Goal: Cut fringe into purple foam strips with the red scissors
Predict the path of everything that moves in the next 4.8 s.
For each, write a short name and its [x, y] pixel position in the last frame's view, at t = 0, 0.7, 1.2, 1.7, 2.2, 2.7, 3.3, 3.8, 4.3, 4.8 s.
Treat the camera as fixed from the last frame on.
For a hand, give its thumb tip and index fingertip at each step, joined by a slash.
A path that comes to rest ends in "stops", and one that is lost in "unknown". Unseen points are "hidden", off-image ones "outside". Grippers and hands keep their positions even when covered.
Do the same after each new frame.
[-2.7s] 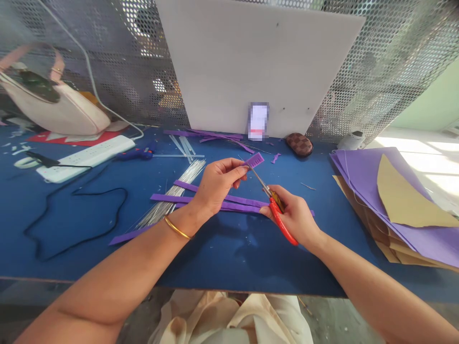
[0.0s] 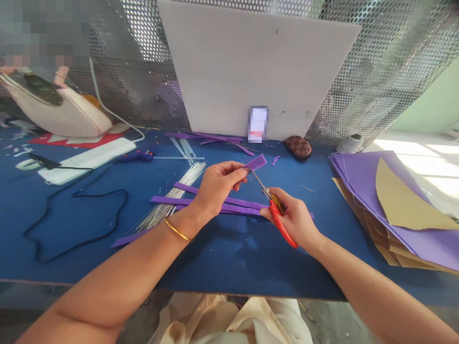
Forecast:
right hand: [259, 212]/[263, 198] [260, 212]/[264, 204] [260, 212]/[266, 207] [260, 213]/[265, 205] [259, 212]/[264, 196] [259, 212]/[264, 198] [261, 214]/[263, 201] [261, 214]/[263, 202] [259, 212]/[264, 197] [259, 212]/[264, 198]

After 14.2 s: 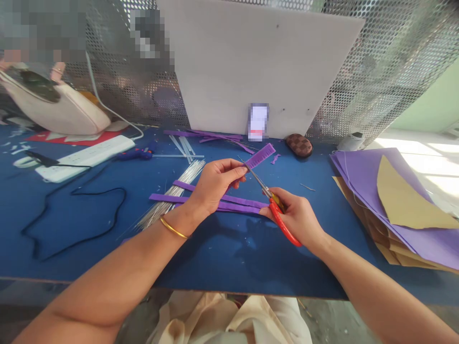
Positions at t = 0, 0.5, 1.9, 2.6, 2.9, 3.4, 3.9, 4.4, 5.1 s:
red and yellow scissors: [276, 204] [277, 205] [276, 204] [285, 192] [280, 192] [274, 193] [272, 192] [271, 194] [274, 192]
fringed purple foam strip: [252, 161] [253, 162] [251, 161] [243, 165] [198, 218] stops
blue hot glue gun: [139, 154] [139, 154] [139, 154] [139, 154] [139, 154] [144, 152] [142, 152] [143, 152] [224, 178]
left hand: [249, 170]/[249, 173] [248, 169]/[248, 172] [247, 169]/[248, 171] [241, 171]/[242, 174] [218, 168]/[220, 161] [152, 137]/[149, 131] [151, 148]/[133, 155] [145, 150]/[135, 156] [214, 179]/[217, 175]
right hand: [260, 210]/[263, 201] [261, 211]/[264, 199] [262, 211]/[266, 201] [269, 194]/[281, 176] [267, 196]/[277, 180] [267, 198]/[274, 184] [266, 199]/[273, 185] [264, 201]/[272, 187] [266, 197]/[279, 181]

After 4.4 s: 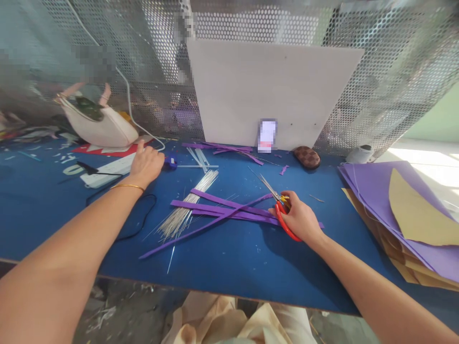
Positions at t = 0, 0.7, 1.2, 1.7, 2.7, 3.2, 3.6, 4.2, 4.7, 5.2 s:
red and yellow scissors: [281, 204] [284, 201] [281, 201] [265, 212] [263, 219] [270, 234] [268, 235] [272, 244] stops
blue hot glue gun: [169, 163] [237, 187] [242, 195] [237, 191] stops
small purple foam scrap: hidden hidden hidden hidden hidden hidden hidden [264, 189] [262, 212] [262, 217]
left hand: [171, 162]/[162, 167] [229, 188]/[231, 184] [238, 196]/[240, 191] [270, 212]/[273, 212] [265, 214]/[268, 224] [270, 235]/[260, 247] [266, 241]/[252, 252] [257, 191]/[262, 195] [263, 211]/[261, 217] [264, 214]/[263, 214]
right hand: [274, 210]/[281, 197] [276, 206]/[288, 191] [278, 206]/[286, 188] [266, 225]/[270, 201] [267, 229]/[265, 209] [282, 156]/[283, 150] unknown

